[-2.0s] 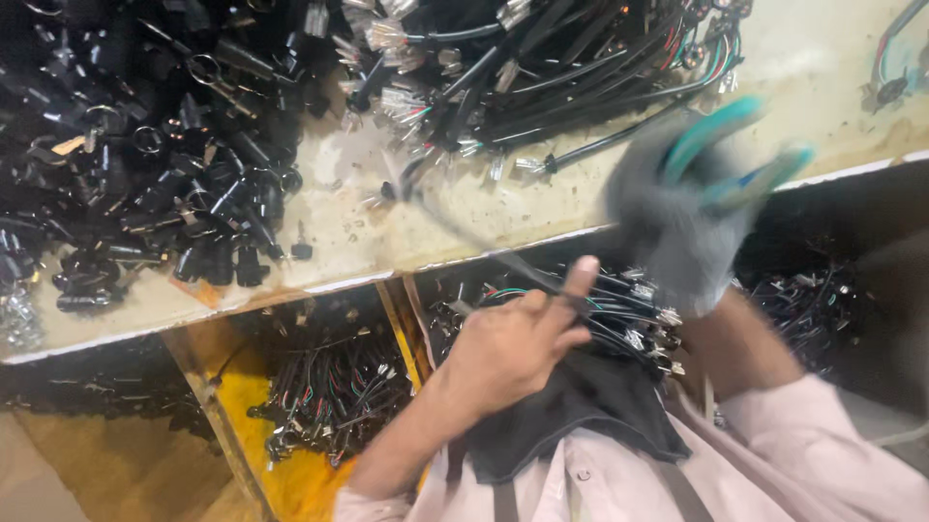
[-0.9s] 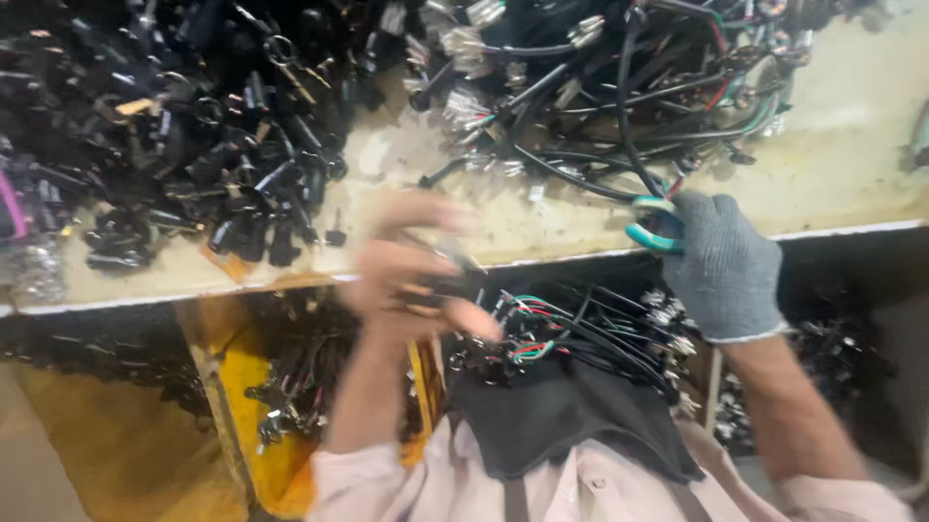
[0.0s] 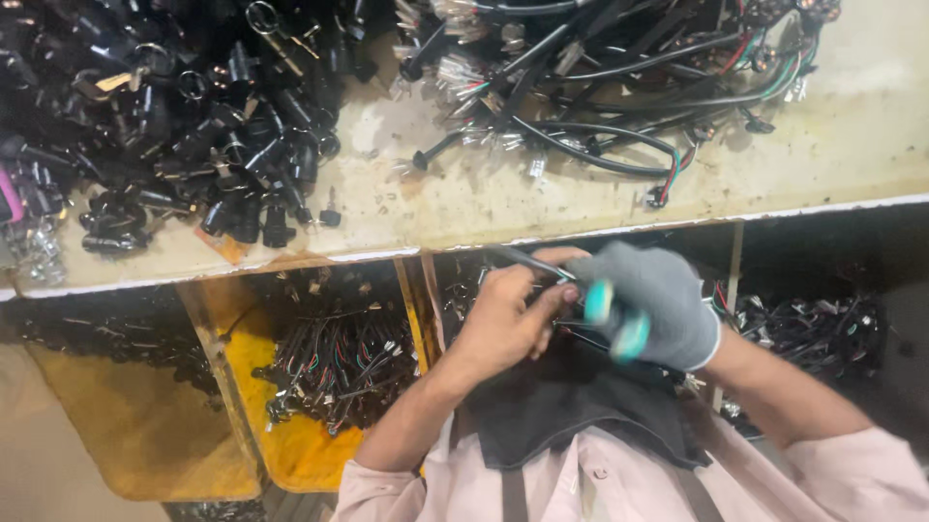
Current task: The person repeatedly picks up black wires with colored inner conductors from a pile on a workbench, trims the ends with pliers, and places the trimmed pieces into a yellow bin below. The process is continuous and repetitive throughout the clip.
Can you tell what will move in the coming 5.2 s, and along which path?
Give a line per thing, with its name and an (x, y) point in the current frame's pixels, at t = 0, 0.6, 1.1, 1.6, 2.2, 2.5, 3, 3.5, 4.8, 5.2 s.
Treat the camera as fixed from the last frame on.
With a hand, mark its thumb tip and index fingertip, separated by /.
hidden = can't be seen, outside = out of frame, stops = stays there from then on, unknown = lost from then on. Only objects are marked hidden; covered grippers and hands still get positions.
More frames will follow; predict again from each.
teal-handled pliers: (613, 315) (811, 259) (642, 197) (657, 209) (654, 207) (661, 208) (566, 359) (740, 229) (591, 259) (585, 360)
black cable with colored wires: (523, 260) (522, 279) hidden hidden hidden hidden hidden hidden hidden hidden
black cable with colored wires: (573, 151) (573, 151) (573, 151) (573, 151) (580, 158) (572, 153) (526, 204) (529, 198) hidden hidden
black cable with colored wires: hidden hidden hidden hidden hidden hidden (581, 185) (581, 185) (512, 216) (521, 220)
black ignition key switch: (552, 294) (555, 326) hidden hidden hidden hidden hidden hidden hidden hidden
black ignition key switch: hidden hidden hidden (327, 108) (366, 218) (418, 300) (524, 294) (544, 311) hidden hidden
black ignition key switch: hidden hidden hidden hidden hidden hidden hidden hidden (480, 262) (535, 294)
left hand: (568, 300)/(583, 271) (594, 336)/(590, 290) (366, 65)/(314, 34) (367, 142)/(340, 106) (406, 205)/(381, 184) (472, 310)/(439, 263) (546, 292)/(556, 266) (557, 323)/(552, 285) (476, 257)/(483, 227) (550, 294)/(563, 269)
right hand: (591, 288)/(583, 264) (694, 271)/(686, 258) (641, 202)/(655, 184) (650, 202)/(666, 180) (649, 206)/(662, 180) (655, 201)/(669, 186) (586, 328)/(569, 310) (668, 269)/(667, 276) (626, 243)/(614, 224) (602, 340)/(574, 304)

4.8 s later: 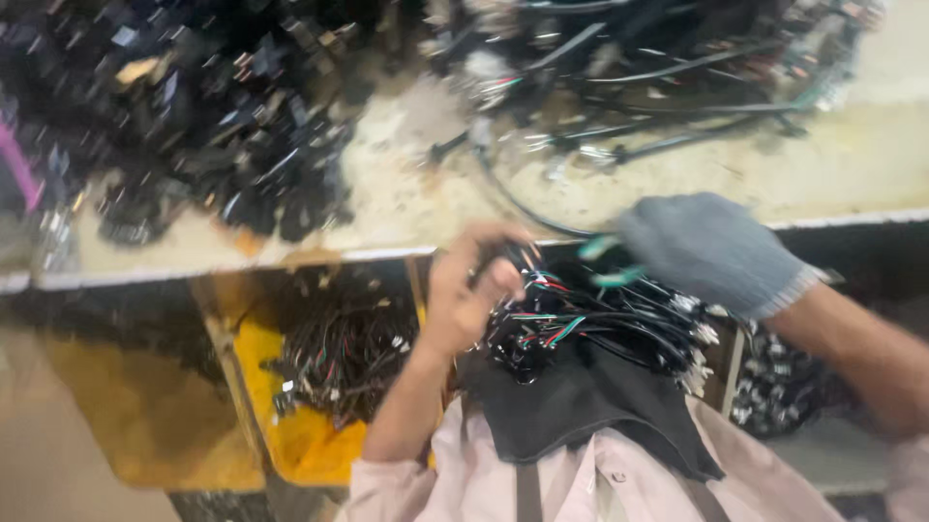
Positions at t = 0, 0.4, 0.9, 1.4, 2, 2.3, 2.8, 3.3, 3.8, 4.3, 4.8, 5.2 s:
teal-handled pliers: (610, 261) (606, 364) (707, 315) (774, 207) (659, 188) (671, 199) (703, 204) (736, 219) (760, 290) (794, 220) (628, 186) (418, 253)
black cable with colored wires: (530, 215) (544, 220) (495, 189) (570, 184) (641, 311) (639, 333) hidden hidden hidden hidden hidden hidden
black cable with colored wires: hidden hidden hidden hidden (567, 167) (586, 171) (601, 165) (593, 177) (550, 185) (546, 195) (461, 200) (424, 202)
black ignition key switch: (501, 261) (555, 295) (575, 299) (599, 313) (561, 331) hidden hidden hidden hidden hidden hidden hidden
black ignition key switch: hidden hidden hidden hidden hidden hidden (349, 187) (551, 264) (572, 274) (559, 288) (530, 355) (534, 400)
left hand: (498, 256)/(504, 226) (571, 296)/(584, 271) (569, 291)/(598, 282) (616, 342)/(621, 270) (562, 375)/(579, 356) (505, 347)/(516, 337) (367, 196)/(337, 164) (562, 275)/(577, 250) (597, 280)/(603, 254) (576, 300)/(597, 265) (559, 378)/(604, 322) (538, 441)/(555, 411)
right hand: (646, 247)/(635, 226) (622, 345)/(597, 307) (614, 316)/(624, 307) (718, 251)/(721, 244) (680, 189)/(678, 146) (679, 185)/(694, 161) (682, 192)/(705, 177) (674, 213)/(689, 191) (655, 278)/(661, 275) (696, 216)/(702, 213) (612, 209)/(613, 187) (427, 236)/(429, 216)

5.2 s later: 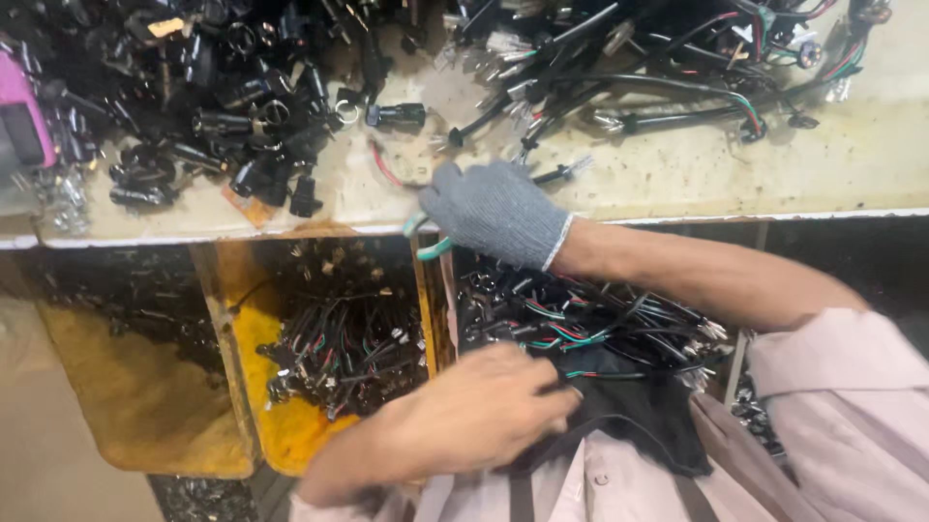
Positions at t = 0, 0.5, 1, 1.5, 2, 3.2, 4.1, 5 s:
teal-handled pliers: (428, 236) (656, 196) (658, 165) (860, 256) (711, 137) (740, 256) (639, 180) (635, 202)
black cable with colored wires: hidden (566, 120) (556, 152) (519, 221) hidden hidden hidden hidden
black cable with colored wires: hidden hidden (674, 126) (674, 126) (661, 132) (608, 181) hidden hidden
black cable with colored wires: hidden hidden hidden hidden hidden hidden (627, 44) (633, 74)
black ignition key switch: (537, 389) (544, 341) hidden hidden hidden hidden hidden hidden
black ignition key switch: (396, 116) (385, 107) (567, 251) (584, 284) hidden hidden hidden hidden
left hand: (539, 431)/(557, 401) (399, 137)/(383, 102) (580, 274)/(592, 241) (599, 302)/(601, 272) (512, 258)/(541, 221) (596, 294)/(591, 253) (307, 157)/(210, 117) (454, 122)/(434, 119)
right hand: (438, 220)/(442, 200) (625, 178)/(636, 163) (647, 180)/(657, 156) (653, 272)/(662, 266) (696, 147)/(728, 133) (628, 259)/(637, 261) (668, 155)/(669, 125) (651, 207)/(667, 187)

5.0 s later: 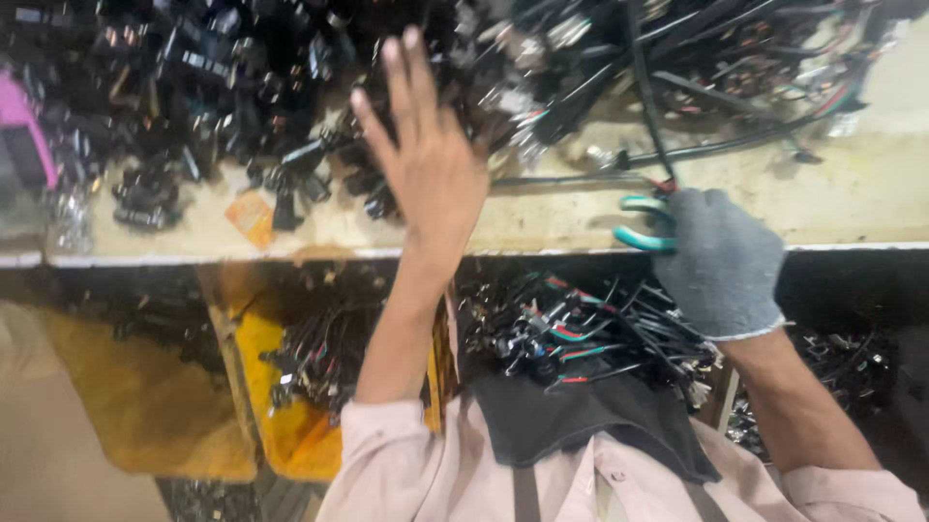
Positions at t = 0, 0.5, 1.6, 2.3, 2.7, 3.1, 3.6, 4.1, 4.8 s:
teal-handled pliers: (643, 223) (748, 363) (685, 105) (641, 209) (654, 314) (850, 318) (710, 54) (553, 175) (675, 174)
black cable with colored wires: (644, 94) (646, 160) (694, 364) hidden hidden hidden hidden hidden hidden
black cable with colored wires: (559, 180) (559, 180) (559, 180) (554, 185) (479, 235) (515, 260) (627, 382) stops
bunch of black cables: (682, 58) (682, 58) (682, 58) (682, 58) (682, 58) (682, 58) (638, 21) (612, 98) (637, 98)
black ignition key switch: hidden (594, 286) (551, 328) hidden hidden hidden hidden hidden hidden
black ignition key switch: hidden hidden hidden (533, 285) (566, 304) (576, 324) hidden hidden hidden
black ignition key switch: hidden hidden hidden hidden hidden hidden hidden (368, 152) (348, 162)
left hand: (460, 139)/(441, 136) (602, 312)/(611, 281) (561, 350)/(605, 301) (540, 318)/(546, 269) (597, 302)/(601, 269) (610, 342)/(619, 302) (517, 284)/(509, 235) (391, 177)/(360, 137) (371, 165)/(340, 141)
right hand: (659, 229)/(676, 209) (635, 301)/(638, 284) (661, 118)/(677, 100) (645, 216)/(661, 199) (608, 311)/(603, 281) (754, 331)/(739, 326) (742, 33)/(724, 9) (581, 181)/(594, 143) (682, 168)/(703, 154)

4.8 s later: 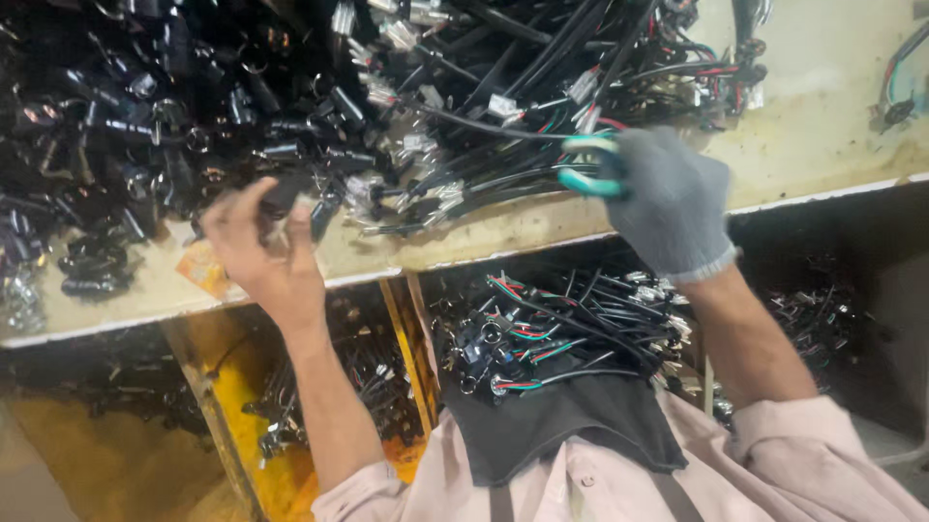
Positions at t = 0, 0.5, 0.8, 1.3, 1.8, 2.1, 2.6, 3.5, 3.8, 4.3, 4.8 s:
teal-handled pliers: (592, 165) (691, 194) (555, 235) (553, 358) (767, 294) (664, 205) (717, 171) (629, 269) (792, 309) (570, 184) (609, 202)
black cable with colored wires: (501, 130) (498, 193) (479, 195) (432, 244) (466, 274) (617, 389) (596, 376) hidden hidden hidden hidden
black cable with colored wires: hidden hidden hidden hidden hidden hidden (551, 178) (481, 249) (470, 276) (579, 372) (579, 372)
black ignition key switch: (283, 200) (472, 285) (450, 304) (510, 304) (535, 342) hidden hidden hidden hidden hidden hidden
black ignition key switch: hidden (322, 218) (322, 218) (322, 218) (322, 218) (322, 218) (410, 288) (543, 303) (540, 330) hidden hidden
left hand: (307, 200)/(272, 182) (465, 301)/(479, 268) (466, 293)/(477, 288) (532, 293)/(539, 276) (564, 354)/(561, 300) (533, 345)/(536, 285) (441, 294)/(411, 258) (559, 307)/(547, 279) (568, 335)/(565, 304) (433, 245)/(442, 206) (375, 195)/(357, 163)
right hand: (597, 158)/(612, 143) (659, 185)/(665, 168) (578, 248)/(582, 213) (565, 324)/(547, 297) (675, 321)/(664, 327) (637, 216)/(650, 191) (651, 199)/(670, 182) (590, 286)/(590, 274) (690, 316)/(683, 319) (587, 172)/(588, 153) (598, 209)/(597, 172)

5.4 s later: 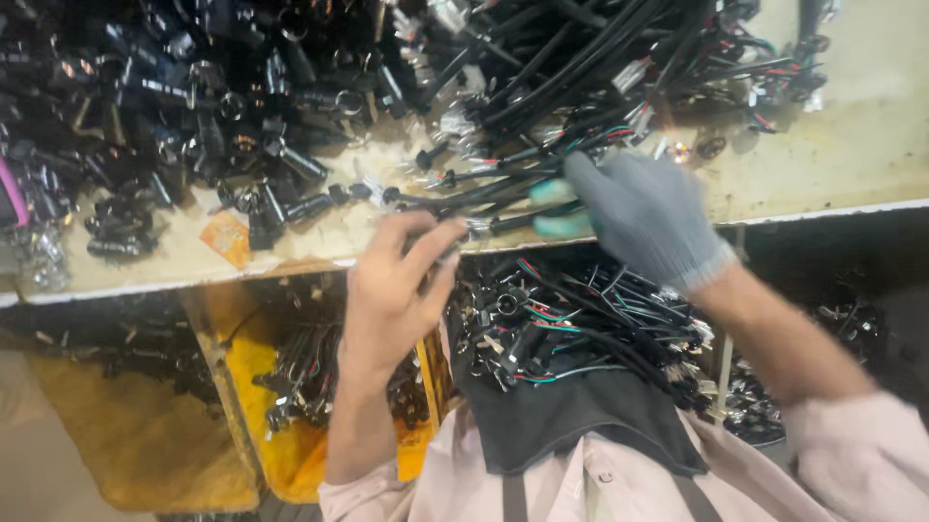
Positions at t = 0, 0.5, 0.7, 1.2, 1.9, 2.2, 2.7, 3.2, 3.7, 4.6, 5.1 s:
teal-handled pliers: (560, 209) (603, 255) (599, 232) (626, 197) (810, 290) (695, 187) (648, 198) (654, 274) (637, 280) (609, 227) (674, 183)
black cable with colored wires: (523, 220) (539, 225) (540, 220) (548, 208) (483, 245) (637, 347) hidden hidden hidden hidden hidden
black cable with colored wires: hidden (576, 125) (576, 125) (576, 125) (576, 125) (576, 125) (563, 150) (492, 216) (490, 229) (633, 364) hidden
black cable with colored wires: hidden hidden hidden hidden hidden hidden (576, 197) (576, 197) (576, 197) (535, 212) (565, 206)
black ignition key switch: (430, 258) (527, 274) (537, 293) (549, 294) (552, 322) hidden hidden hidden hidden hidden hidden
black ignition key switch: hidden hidden hidden hidden hidden hidden (359, 117) (567, 287) (566, 300) hidden hidden
left hand: (444, 265)/(443, 230) (541, 311)/(548, 260) (562, 315)/(553, 270) (569, 314)/(560, 270) (584, 346)/(574, 301) (555, 357)/(569, 278) (400, 156)/(376, 109) (587, 297)/(588, 261) (584, 309)/(576, 273) (330, 134)/(351, 86) (507, 364)/(498, 309)
right hand: (592, 190)/(574, 150) (612, 237)/(616, 202) (631, 240)/(614, 194) (634, 214)/(619, 166) (696, 300)/(692, 314) (639, 183)/(676, 156) (668, 202)/(676, 166) (612, 277)/(612, 280) (615, 278)/(622, 248) (630, 223)/(641, 199) (652, 191)/(665, 165)

